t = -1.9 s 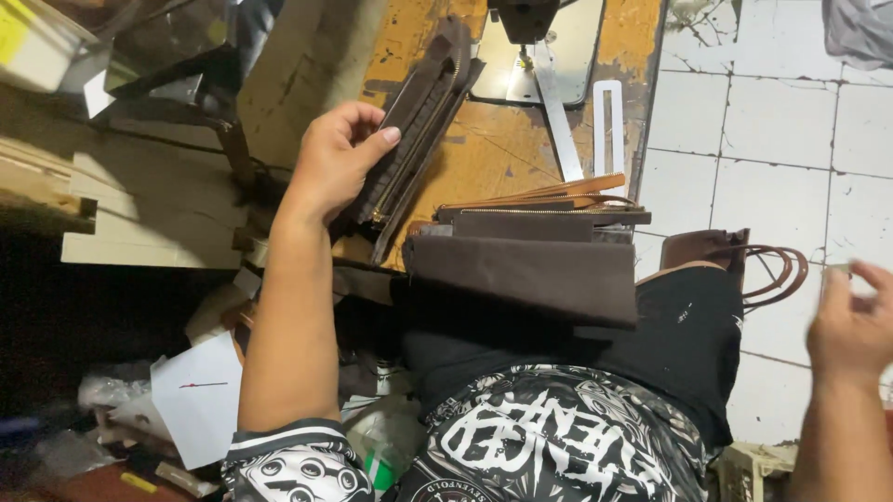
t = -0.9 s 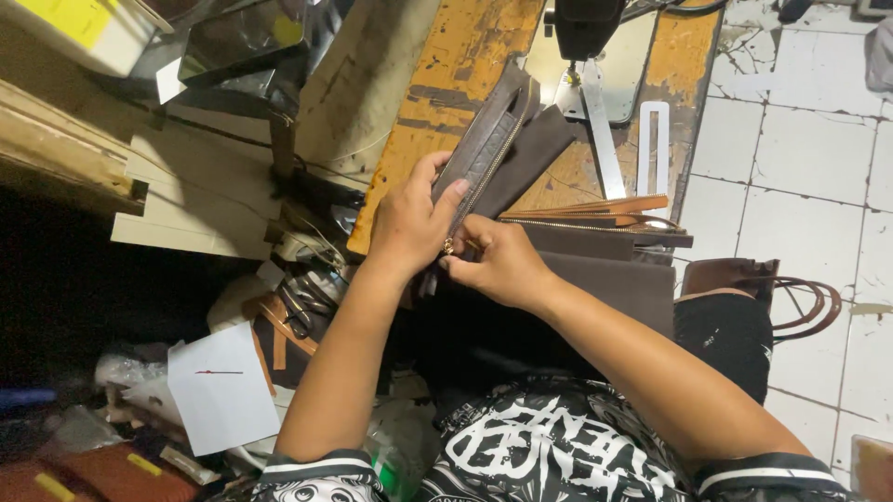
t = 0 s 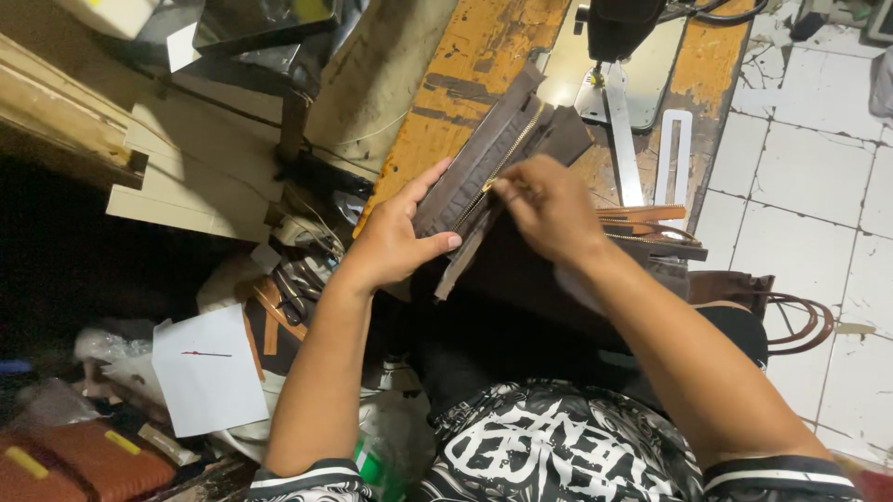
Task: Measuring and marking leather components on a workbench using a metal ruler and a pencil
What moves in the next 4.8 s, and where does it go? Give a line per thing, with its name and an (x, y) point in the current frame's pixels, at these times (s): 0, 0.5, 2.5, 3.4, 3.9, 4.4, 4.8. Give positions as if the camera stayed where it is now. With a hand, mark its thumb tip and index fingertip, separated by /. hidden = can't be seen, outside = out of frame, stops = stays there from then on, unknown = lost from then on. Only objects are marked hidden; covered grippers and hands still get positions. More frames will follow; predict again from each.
brown zippered pouch lining: (495, 174) (484, 176) (476, 184) stops
small white plastic bag: hidden hidden hidden hidden hidden (361, 406) (309, 317)
thin gold marking pencil: hidden hidden hidden hidden hidden (568, 266) (617, 257)
small brass zipper slider: (490, 184) (698, 68) hidden hidden hidden hidden hidden
left hand: (465, 245)/(456, 164) (424, 220)/(423, 154) (423, 413)/(428, 417) unknown
right hand: (499, 189)/(503, 182) (698, 78)/(696, 89) (678, 281)/(677, 244) (532, 278)/(553, 214) (530, 278)/(552, 219) (539, 275)/(560, 218) (583, 243)/(593, 213)

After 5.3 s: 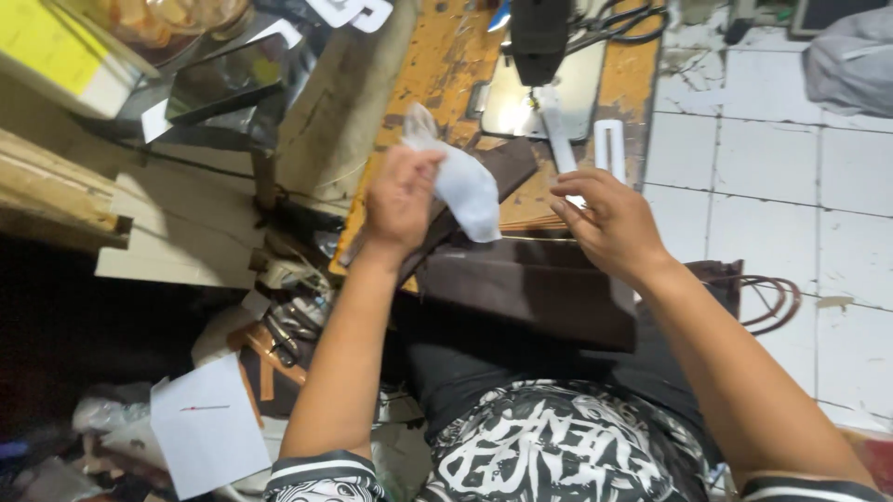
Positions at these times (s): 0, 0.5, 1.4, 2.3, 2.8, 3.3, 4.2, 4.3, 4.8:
brown zippered pouch lining: (495, 174) (495, 174) (495, 174) (495, 174) (495, 174) (428, 180) (413, 169) (413, 169) (408, 197)
small white plastic bag: (460, 181) (500, 179) (492, 176) (446, 69) (452, 77) (440, 62) stops
thin gold marking pencil: hidden hidden hidden hidden (570, 267) (571, 260) (470, 231) (463, 230) (454, 224)
left hand: (430, 164)/(443, 156) (516, 236)/(518, 228) (474, 160)/(470, 161) (424, 43)/(426, 53) (449, 96)/(436, 73) (428, 188)/(406, 163) (395, 140)/(406, 138) (391, 142)/(401, 140) (405, 184)/(390, 160)
right hand: (554, 203)/(553, 192) (521, 176)/(523, 174) (534, 156)/(536, 147) (637, 184)/(635, 185) (555, 262)/(555, 233) (562, 262)/(560, 241) (473, 218)/(455, 203) (466, 222)/(447, 205) (462, 226)/(453, 220)

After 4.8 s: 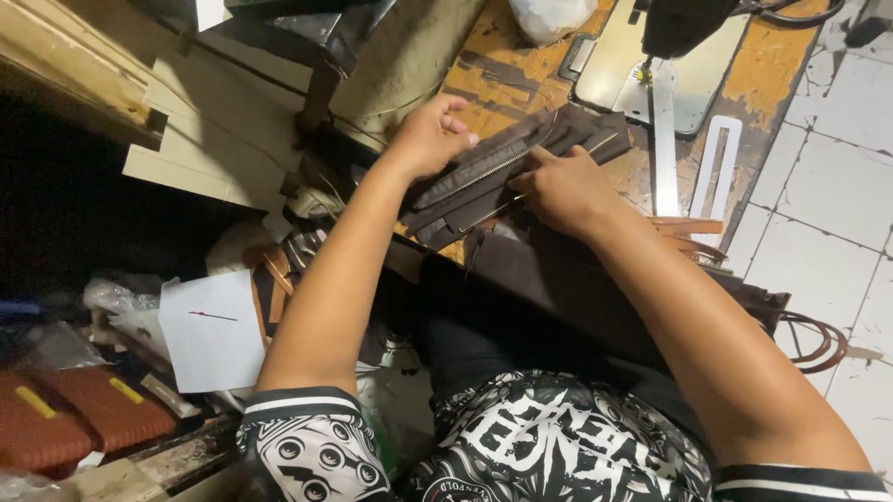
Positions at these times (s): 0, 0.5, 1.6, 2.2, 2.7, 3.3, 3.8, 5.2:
brown zippered pouch lining: (502, 170) (505, 172) (586, 126) (722, 495) outside outside hidden hidden
stack of brown zippered panels: (572, 286) (572, 286) (572, 286) (572, 286) (564, 258) (581, 278) (546, 246) (482, 179)
left hand: (476, 141)/(463, 107) (447, 181)/(452, 156) (487, 136)/(528, 126) (654, 376)/(670, 381) (530, 223)/(534, 211) (550, 260)/(547, 203) (497, 239)/(491, 199) (427, 138)/(402, 131)
right hand: (527, 202)/(517, 193) (534, 201)/(530, 182) outside (675, 192)/(676, 171) outside outside (825, 451)/(826, 455) (771, 244)/(772, 250)

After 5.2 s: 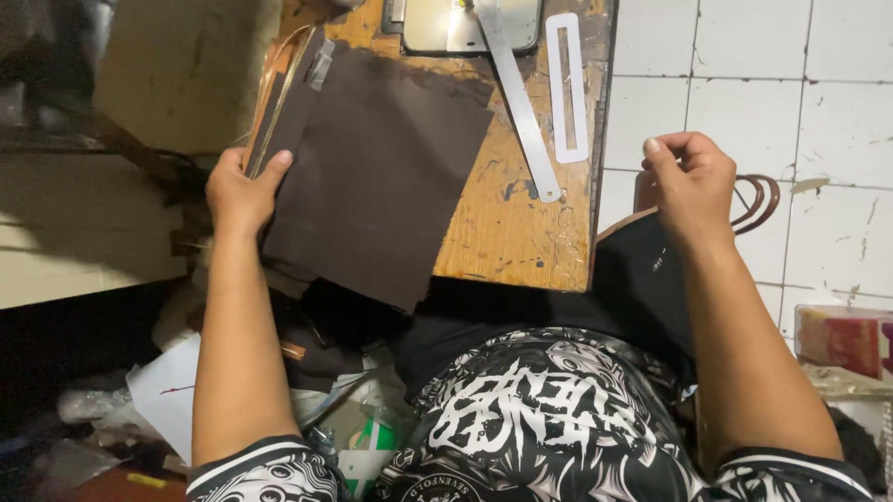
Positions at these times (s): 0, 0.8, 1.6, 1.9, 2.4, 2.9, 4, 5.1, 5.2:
stack of brown zippered panels: (366, 174) (376, 175) (365, 180) (351, 152) stops
brown zippered pouch lining: (377, 174) (391, 176) (385, 179) (379, 180) (374, 189) (375, 152) (413, 192) (531, 243) (596, 252)
metal ruler: (519, 100) (505, 93) (495, 97) (495, 97) (495, 97) (495, 97) (495, 97) (651, 134) (776, 177)
thin gold marking pencil: hidden hidden hidden (448, 291) (481, 276) hidden hidden hidden hidden
left hand: (286, 158)/(261, 159) (290, 167)/(280, 159) (270, 165)/(268, 147) (261, 172)/(275, 151) (269, 186)/(257, 158) (216, 175)/(215, 167) (277, 203)/(278, 202) (442, 325)/(452, 302) (478, 347)/(498, 318)
right hand: (648, 143)/(652, 148) (526, 136)/(536, 110) (490, 194)/(483, 164) (449, 277)/(414, 253) (461, 263)/(449, 263) (566, 197)/(576, 216) (578, 181)/(582, 190) (689, 235)/(697, 221) (752, 260)/(767, 241)

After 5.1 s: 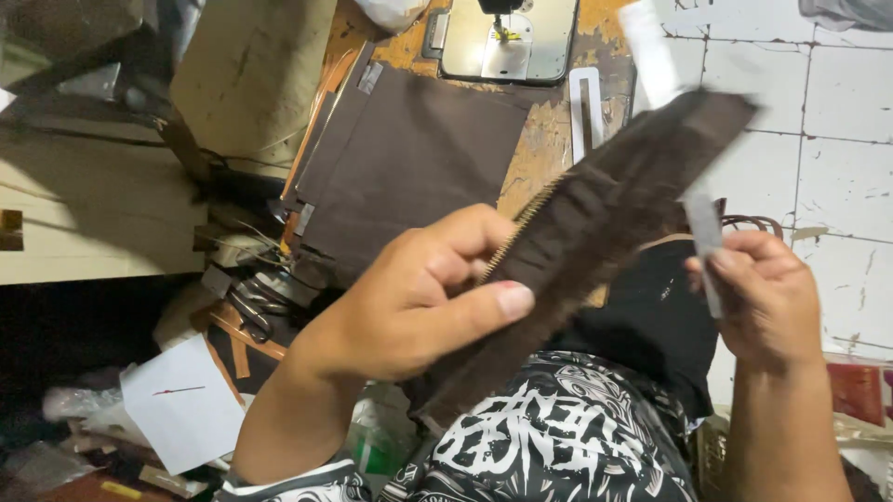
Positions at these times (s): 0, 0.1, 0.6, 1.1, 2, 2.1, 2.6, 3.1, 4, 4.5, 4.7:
brown zippered pouch lining: (600, 230) (661, 237) (546, 220) (544, 231) (572, 235) (569, 234) (554, 228) (547, 226) (549, 214) stops
metal ruler: (684, 160) (799, 206) (688, 191) (725, 135) (727, 151) (715, 162) (681, 184) (624, 258) (620, 258) (618, 244) (619, 244)
left hand: (516, 298)/(521, 281) (557, 314)/(569, 294) (468, 202)/(467, 201) (459, 207)/(456, 200) (496, 249)/(509, 212) (494, 251)/(505, 210) (495, 251)/(504, 211) (494, 250)/(503, 209) (495, 248)/(502, 211) (492, 248)/(513, 223) (489, 248)/(514, 235)
right hand: (712, 259)/(720, 246) (772, 287)/(786, 269) (755, 268)/(772, 257) (641, 242)/(654, 246) (685, 262)/(694, 269) (685, 261)/(693, 270) (700, 265)/(708, 261) (702, 274)/(733, 281) (692, 268)/(726, 276) stops

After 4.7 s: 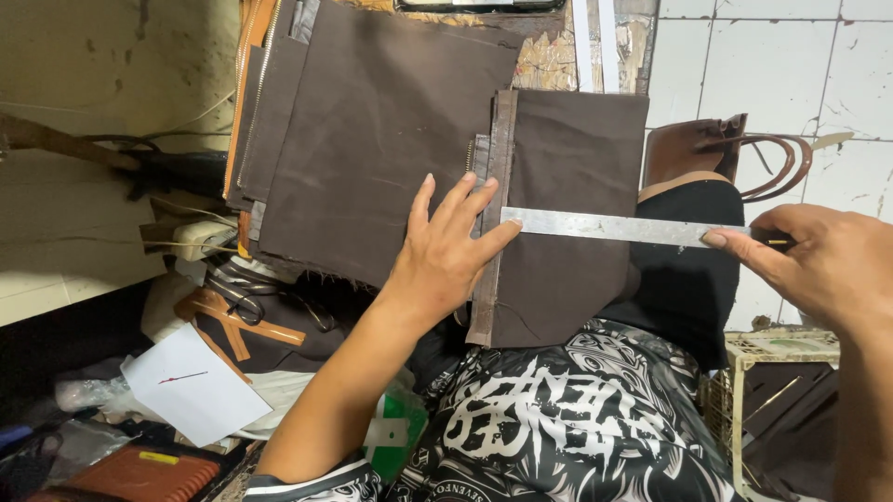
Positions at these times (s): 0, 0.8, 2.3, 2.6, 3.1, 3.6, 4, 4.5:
metal ruler: (642, 230) (640, 231) (658, 227) stops
thin gold marking pencil: (777, 241) (779, 240) (599, 207) stops
right hand: (718, 236)/(762, 240) (721, 234)/(759, 235) (566, 210)/(568, 206) stops

